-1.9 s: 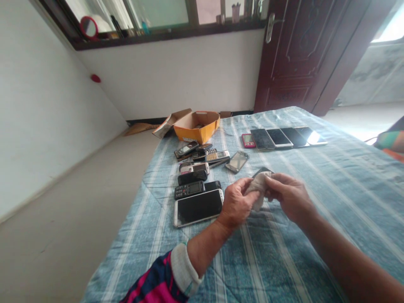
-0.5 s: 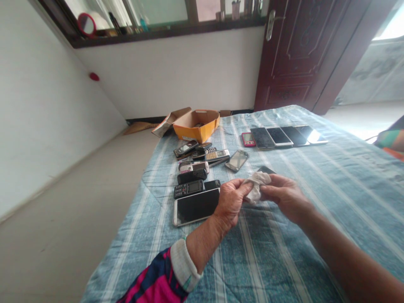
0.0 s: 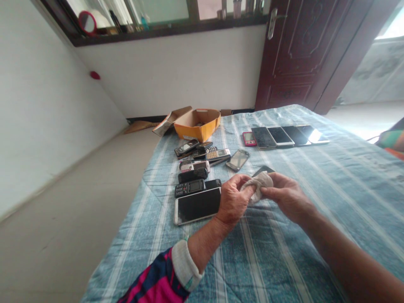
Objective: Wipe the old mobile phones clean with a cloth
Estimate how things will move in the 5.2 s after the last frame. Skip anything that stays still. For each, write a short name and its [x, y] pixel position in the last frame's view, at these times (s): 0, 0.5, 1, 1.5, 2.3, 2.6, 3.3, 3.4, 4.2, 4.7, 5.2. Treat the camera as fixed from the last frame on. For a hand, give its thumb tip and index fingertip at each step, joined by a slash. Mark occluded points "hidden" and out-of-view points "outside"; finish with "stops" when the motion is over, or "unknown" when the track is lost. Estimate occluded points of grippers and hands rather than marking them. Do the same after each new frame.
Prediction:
small white cloth: [258, 185] [261, 187] [264, 183] [260, 181] [265, 173] [266, 171] [253, 184] [252, 183] [262, 173] [273, 172] [261, 175]
black smartphone with rounded corners: [260, 174] [260, 174] [260, 174] [260, 180] [260, 178] [257, 182] [258, 178] [258, 178] [259, 181] [264, 181] [264, 183]
left hand: [259, 186]/[254, 185] [262, 189]/[257, 188] [253, 181]/[250, 181] [256, 197]/[254, 184] [256, 196]/[253, 184] [257, 198]/[251, 179] [255, 199]/[252, 179] [255, 198]/[251, 180] [257, 195]/[253, 180] [259, 195]/[253, 176] [260, 195]/[253, 177]
right hand: [260, 189]/[261, 183] [259, 198]/[253, 177] [265, 185]/[262, 180] [266, 187]/[256, 187] [257, 191]/[245, 186] [274, 176]/[261, 171] [263, 193]/[248, 187] [259, 195]/[244, 190] [269, 184]/[255, 177] [279, 181]/[269, 175] [264, 183]/[257, 182]

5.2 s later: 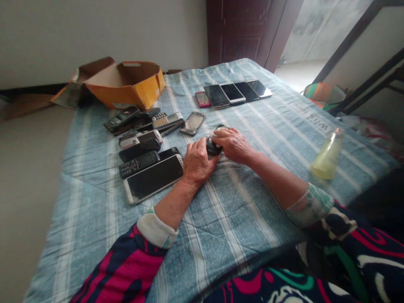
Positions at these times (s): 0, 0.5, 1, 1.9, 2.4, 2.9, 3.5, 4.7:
small white cloth: [215, 137] [221, 131] [216, 131] [217, 142] [219, 140] hidden hidden hidden
left hand: [216, 156]/[208, 141] [218, 154]/[210, 142] [218, 155]/[209, 142] [216, 157]/[209, 145] [216, 156]/[209, 144] [216, 158]/[209, 139] [215, 159]/[209, 136] [213, 164]/[206, 142]
right hand: [218, 144]/[212, 145] [224, 134]/[216, 135] [220, 134]/[215, 138] [221, 151]/[214, 153] [225, 149]/[219, 153] [217, 156]/[206, 157] [216, 157]/[207, 161] [210, 148]/[205, 150]

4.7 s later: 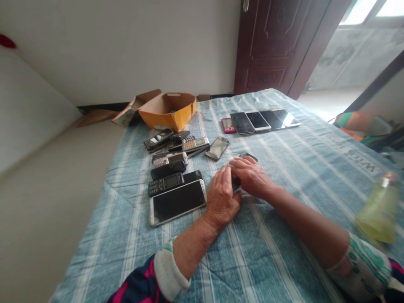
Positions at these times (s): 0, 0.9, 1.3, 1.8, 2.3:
small white cloth: hidden [248, 160] [243, 169] [237, 175] [238, 172]
left hand: [236, 191]/[231, 168] [236, 187]/[232, 168] [236, 185]/[233, 168] [232, 184]/[230, 170] [234, 187]/[230, 171]
right hand: [234, 174]/[229, 175] [251, 165]/[244, 162] [244, 180]/[241, 178] [239, 186]/[234, 183] [240, 184]/[235, 182]

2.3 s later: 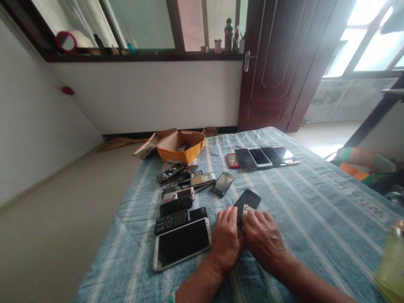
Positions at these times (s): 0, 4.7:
right hand: [248, 224]/[243, 221] [249, 213]/[245, 215]

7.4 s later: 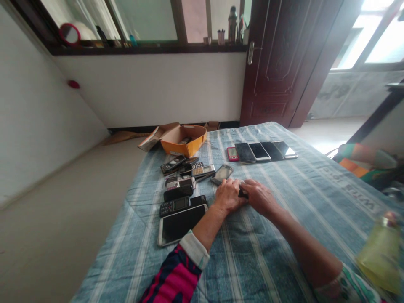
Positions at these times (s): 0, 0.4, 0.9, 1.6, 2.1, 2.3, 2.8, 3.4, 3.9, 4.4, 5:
small white cloth: [242, 184] [251, 185] [253, 186] [252, 189] [243, 188] [237, 188] [251, 178] [244, 188] [240, 192] [245, 189] [251, 187]
left hand: [244, 198]/[239, 188] [245, 200]/[238, 185] [240, 201]/[237, 183] [236, 201]/[236, 183] stops
right hand: [247, 192]/[241, 194] [253, 190]/[247, 188] [255, 192]/[250, 190] [253, 197]/[248, 196] [246, 199]/[239, 196] [240, 196]/[233, 194] [252, 182]/[248, 182] [246, 199]/[240, 194] [243, 202]/[236, 198] [247, 200]/[241, 196] [253, 197]/[246, 193]

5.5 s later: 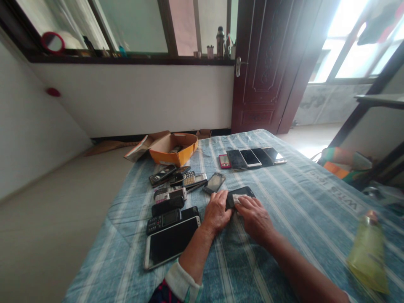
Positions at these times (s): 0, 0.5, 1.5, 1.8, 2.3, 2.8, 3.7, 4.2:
small white cloth: [237, 199] [243, 195] [237, 191] [236, 190] [239, 191] [233, 196] [237, 197] [244, 196]
right hand: [241, 210]/[233, 206] [244, 205]/[237, 201] [229, 200]/[222, 199] [237, 196]/[232, 194] [239, 199]/[234, 197] [234, 207]/[228, 205] [240, 209]/[232, 205] [246, 205]/[238, 201]

